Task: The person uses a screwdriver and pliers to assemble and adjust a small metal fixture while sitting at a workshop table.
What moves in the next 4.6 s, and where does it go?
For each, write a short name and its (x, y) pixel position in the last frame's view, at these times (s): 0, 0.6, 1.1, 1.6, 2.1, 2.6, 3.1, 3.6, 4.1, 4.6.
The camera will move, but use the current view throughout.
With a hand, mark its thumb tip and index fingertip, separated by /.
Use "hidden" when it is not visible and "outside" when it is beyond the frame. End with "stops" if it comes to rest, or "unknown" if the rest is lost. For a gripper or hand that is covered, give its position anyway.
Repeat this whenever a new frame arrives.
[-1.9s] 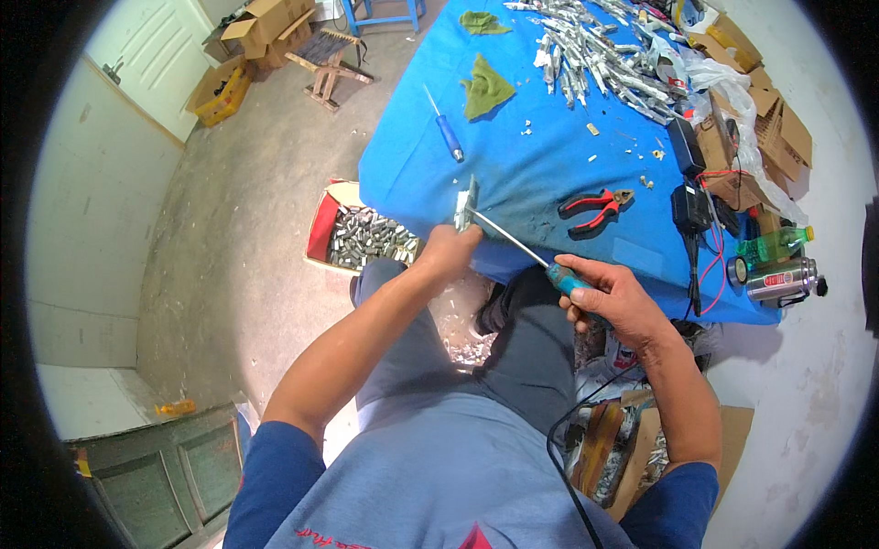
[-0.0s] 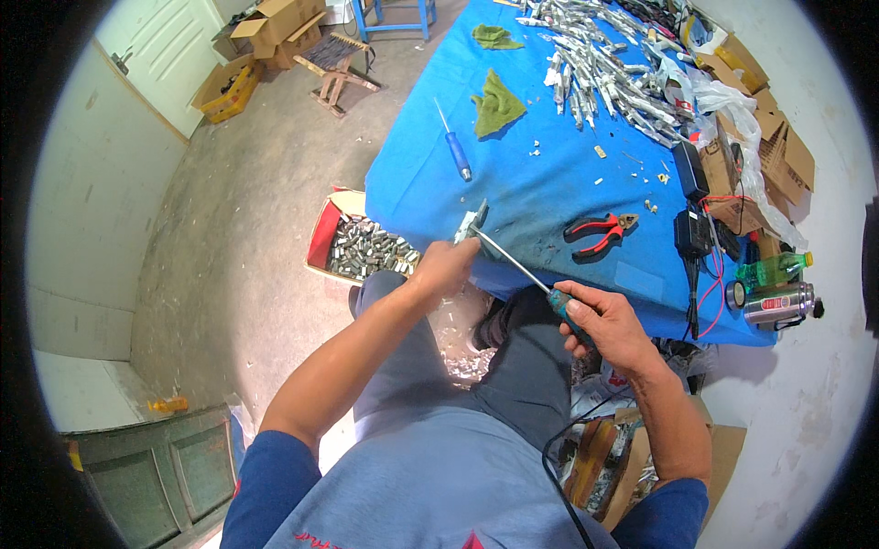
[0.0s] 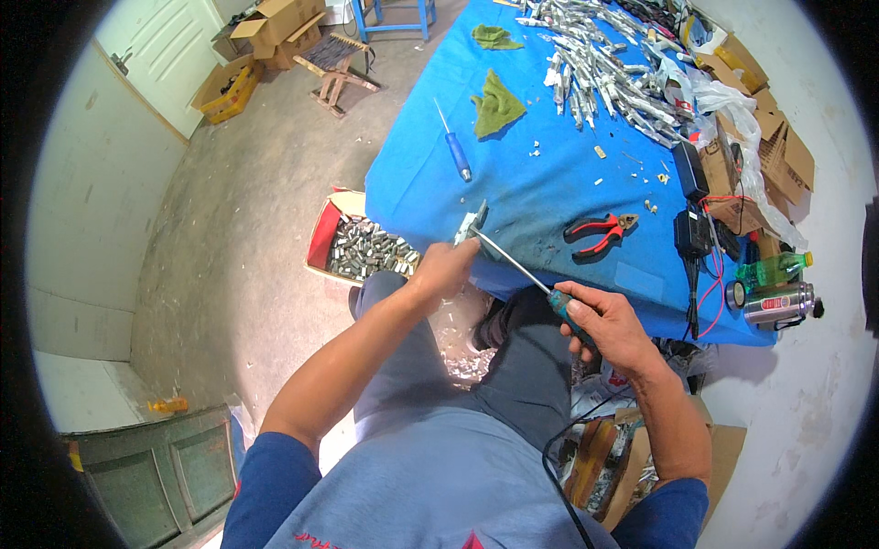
teal-handled screwdriver: (549, 292) (545, 289) (544, 285) (539, 299) (533, 290) (549, 299) (547, 293) (556, 262) (535, 275) (545, 273)
right hand: (570, 305)/(557, 292) (562, 315)/(559, 290) (560, 309)/(554, 285) (562, 325)/(554, 298) (552, 325)/(545, 294) (571, 321)/(558, 301) (568, 309)/(554, 294) (581, 275)/(567, 259) (557, 308)/(550, 281) (569, 291)/(555, 269)

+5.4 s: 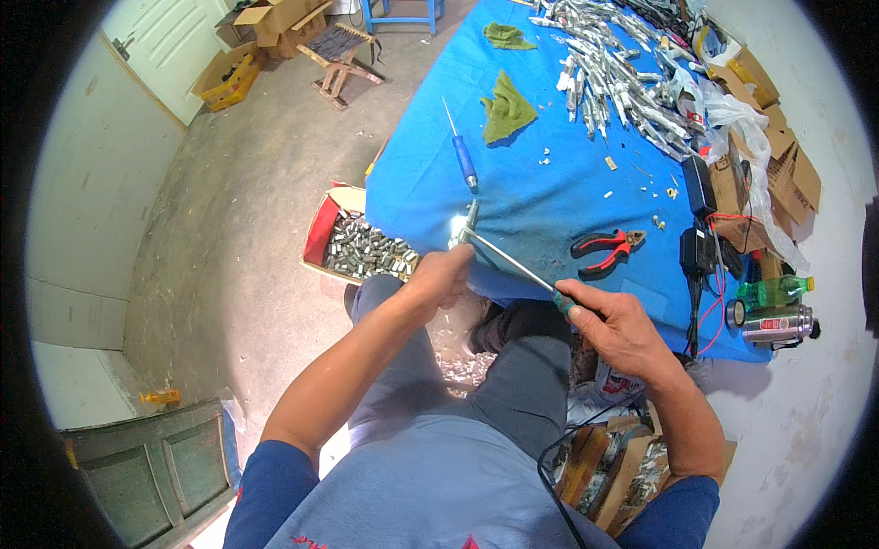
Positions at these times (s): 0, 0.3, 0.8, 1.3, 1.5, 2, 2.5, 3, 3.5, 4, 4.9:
teal-handled screwdriver: (551, 290) (555, 276) (547, 273) (541, 275) (541, 281) (546, 290) (546, 284) (543, 283) (537, 302) (545, 276) (543, 264)
small silver metal fixture: (461, 229) (462, 230) (459, 228) (453, 227) (456, 227) (461, 231) (462, 230) (460, 228) (455, 223) (459, 227) (443, 227)
right hand: (576, 313)/(564, 289) (581, 297)/(569, 276) (572, 300)/(561, 272) (569, 300)/(560, 276) (563, 298)/(553, 276) (571, 314)/(564, 289) (567, 315)/(561, 286) (565, 312)/(558, 286) (556, 306)/(538, 299) (565, 306)/(559, 279) (568, 270)/(554, 264)

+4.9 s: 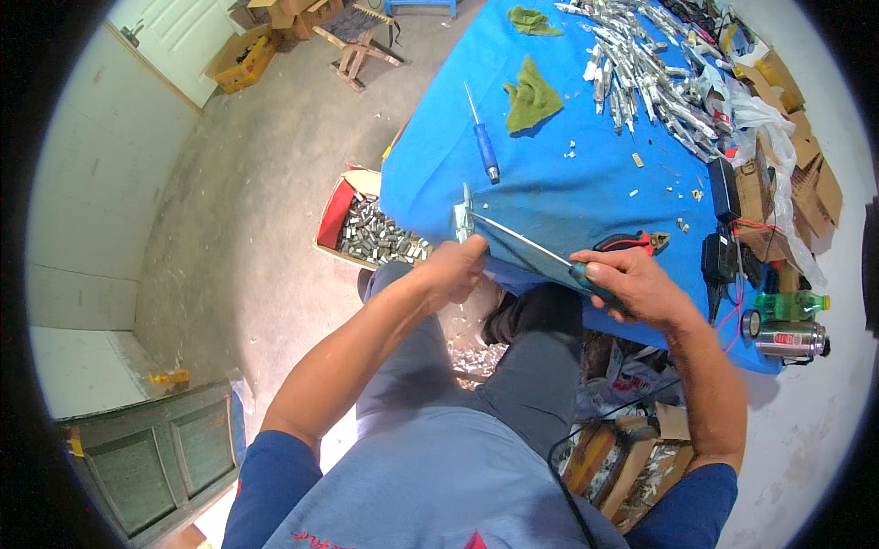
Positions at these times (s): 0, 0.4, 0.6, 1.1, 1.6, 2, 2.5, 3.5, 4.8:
teal-handled screwdriver: (566, 264) (571, 287) (570, 286) (572, 280) (559, 288) (573, 289) (575, 282) (574, 257) (605, 165)
small silver metal fixture: (463, 218) (481, 224) (482, 224) (476, 222) (477, 222) (481, 222) (482, 223) (472, 219) (479, 227)
left hand: (491, 239)/(468, 262) (497, 244)/(471, 265) (496, 245)/(468, 267) (498, 241)/(480, 268) (497, 239)/(470, 264) (496, 243)/(470, 266) (492, 246)/(468, 266) (495, 245)/(474, 264) (501, 264)/(496, 279)
right hand: (592, 272)/(577, 264) (590, 312)/(586, 286) (592, 313)/(587, 286) (592, 299)/(582, 275) (578, 316)/(573, 290) (591, 314)/(588, 288) (593, 308)/(588, 284) (597, 278)/(584, 257) (480, 243)/(505, 221)

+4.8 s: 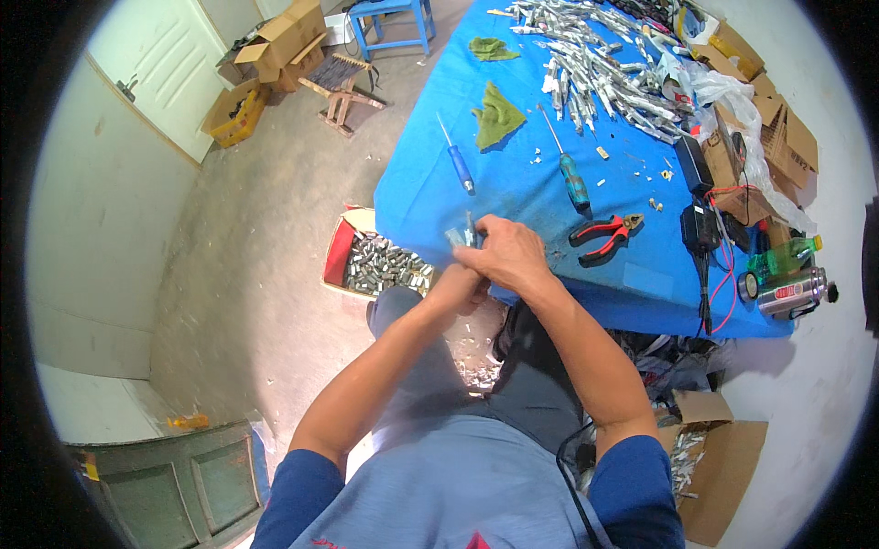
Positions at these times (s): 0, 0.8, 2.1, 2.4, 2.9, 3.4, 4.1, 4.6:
small silver metal fixture: (463, 237) (478, 273) (513, 400) (529, 415) (530, 429) (523, 419) stops
narrow metal bracket: hidden (489, 261) (555, 398) (565, 418) (568, 417) (557, 406) (591, 404) (573, 421)
left hand: (487, 267)/(484, 282) (456, 244)/(481, 275) (502, 381)/(505, 395) (517, 407)/(511, 416) (535, 438)/(526, 445) (536, 432)/(523, 433) (531, 433)/(509, 447) (537, 437)/(525, 434)
right hand: (465, 250)/(485, 230) (491, 281)/(487, 271) (529, 413)/(532, 400) (541, 427)/(545, 411) (547, 432)/(544, 417) (538, 418)/(539, 406) (576, 405)/(573, 392) (553, 425)/(547, 418)

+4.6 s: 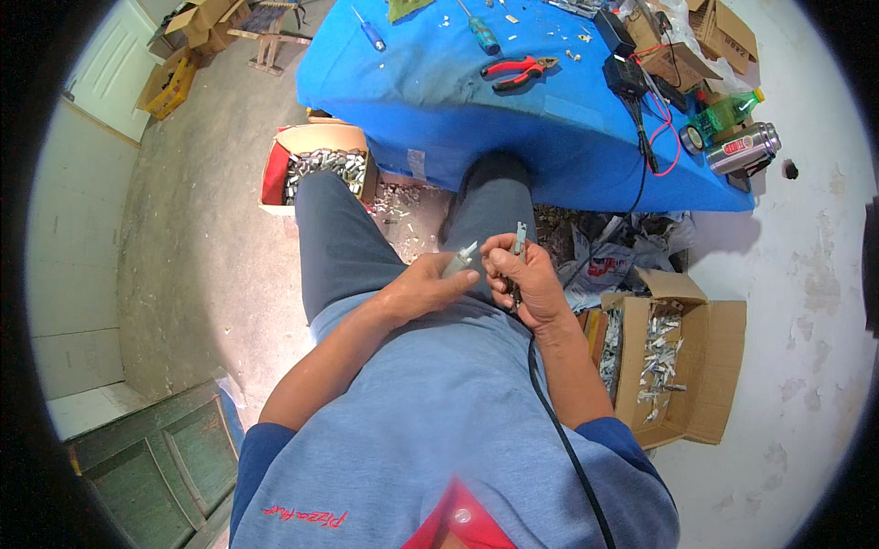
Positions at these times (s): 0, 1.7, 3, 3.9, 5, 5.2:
small silver metal fixture: (459, 261) (439, 253) (439, 248) (439, 262) (445, 260) (448, 265)
narrow metal bracket: (518, 250) (450, 259) (652, 305) hidden hidden hidden
left hand: (480, 274)/(470, 282) (454, 278)/(439, 275) (451, 253)/(442, 279) (450, 267)/(447, 289) (457, 267)/(452, 287) (463, 276)/(455, 291)
right hand: (495, 256)/(488, 251) (455, 267)/(463, 257) (675, 286)/(663, 291) (446, 246)/(432, 250) (450, 236)/(446, 251) (455, 238)/(445, 248)

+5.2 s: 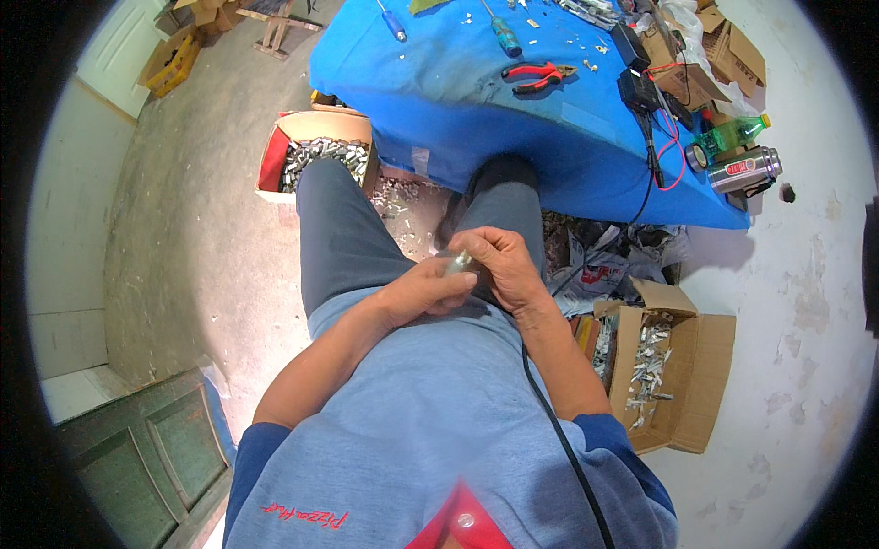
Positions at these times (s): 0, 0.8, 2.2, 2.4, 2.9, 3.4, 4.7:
red and black pliers: (540, 75) (540, 75) (540, 75) (540, 75) (540, 75) (543, 72) (494, 297)
small silver metal fixture: (457, 265) (459, 266) (455, 268) (455, 262) (442, 256) (437, 250) (439, 245)
left hand: (474, 277)/(463, 292) (477, 276)/(470, 281) (478, 279)/(469, 284) (478, 271)/(468, 278) (465, 264)/(455, 272) (461, 256)/(448, 267) (455, 251)/(440, 254)
right hand: (467, 238)/(455, 248) (476, 237)/(470, 247) (465, 240)/(453, 250) (475, 230)/(462, 238) (548, 103)/(553, 107) (542, 73)/(544, 88) (535, 318)/(491, 308)

